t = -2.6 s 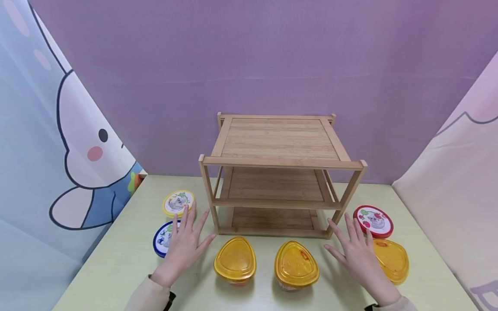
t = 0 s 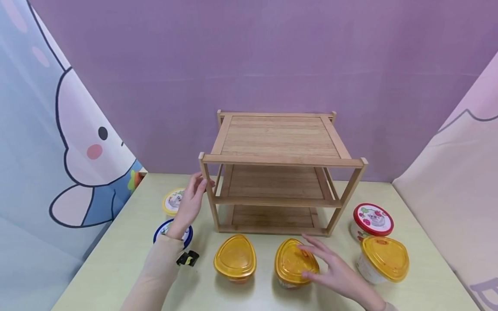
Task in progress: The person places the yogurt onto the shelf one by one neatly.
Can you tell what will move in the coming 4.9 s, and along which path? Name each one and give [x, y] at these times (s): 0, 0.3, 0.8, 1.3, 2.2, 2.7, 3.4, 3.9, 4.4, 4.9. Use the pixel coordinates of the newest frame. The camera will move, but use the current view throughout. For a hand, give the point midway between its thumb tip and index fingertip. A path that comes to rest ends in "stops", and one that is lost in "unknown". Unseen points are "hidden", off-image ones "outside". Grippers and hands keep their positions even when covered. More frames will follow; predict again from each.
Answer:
peach yogurt cup with orange lid: [296, 263] [296, 263] [294, 259] [293, 255] [293, 255] [292, 254] [290, 247] [291, 227] [289, 202] [277, 175]
right hand: [298, 261] [294, 268] [291, 262] [289, 256] [292, 257] [292, 257] [293, 251] [296, 228] [294, 202] [283, 171]

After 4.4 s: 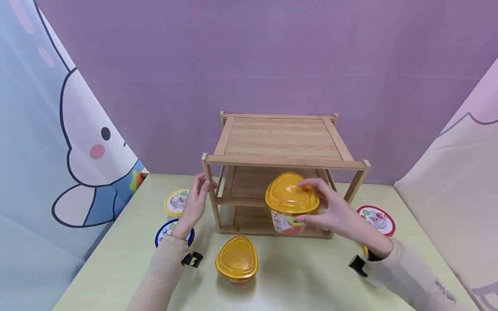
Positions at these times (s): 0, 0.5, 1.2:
peach yogurt cup with orange lid: [291, 203] [280, 176] [261, 140]
right hand: [297, 203] [286, 173] [269, 129]

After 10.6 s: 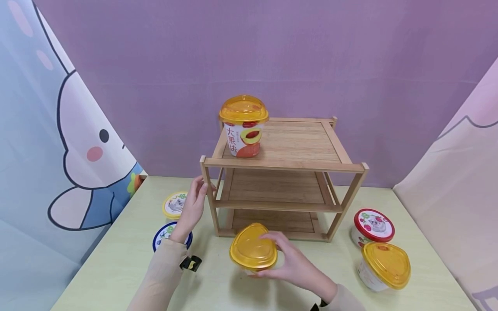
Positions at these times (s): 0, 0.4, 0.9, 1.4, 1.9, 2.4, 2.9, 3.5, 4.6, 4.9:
peach yogurt cup with orange lid: [254, 251] [265, 241] [277, 228] [290, 213] [305, 195] [319, 172] [330, 147] [335, 130] stops
right hand: [257, 257] [269, 246] [283, 231] [298, 213] [314, 191] [330, 165] [342, 134] [346, 114] [340, 115] [340, 115]

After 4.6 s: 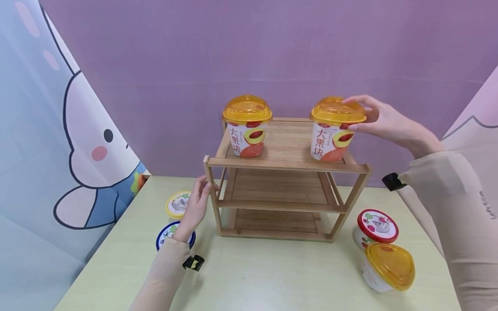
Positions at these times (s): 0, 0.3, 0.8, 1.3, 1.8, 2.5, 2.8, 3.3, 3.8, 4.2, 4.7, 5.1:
right hand: [344, 115] [343, 115] [345, 114] [347, 114] [362, 113] [384, 147] [385, 167] [385, 199] [389, 229] [391, 248] [393, 260] [388, 263]

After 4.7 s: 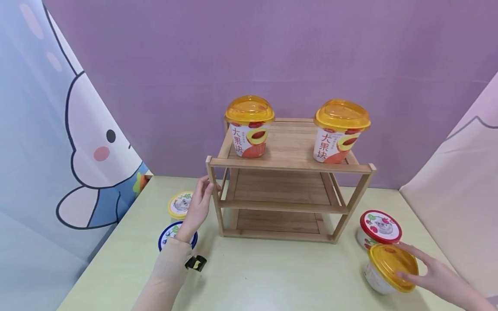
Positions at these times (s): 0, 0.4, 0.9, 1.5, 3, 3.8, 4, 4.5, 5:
peach yogurt cup with orange lid: [391, 269] [390, 269] [388, 268] [382, 266] [384, 266] [372, 262] stops
right hand: [396, 260] [390, 263] [387, 263] [386, 260] [391, 271] [377, 265] [376, 264] [385, 265] [382, 267]

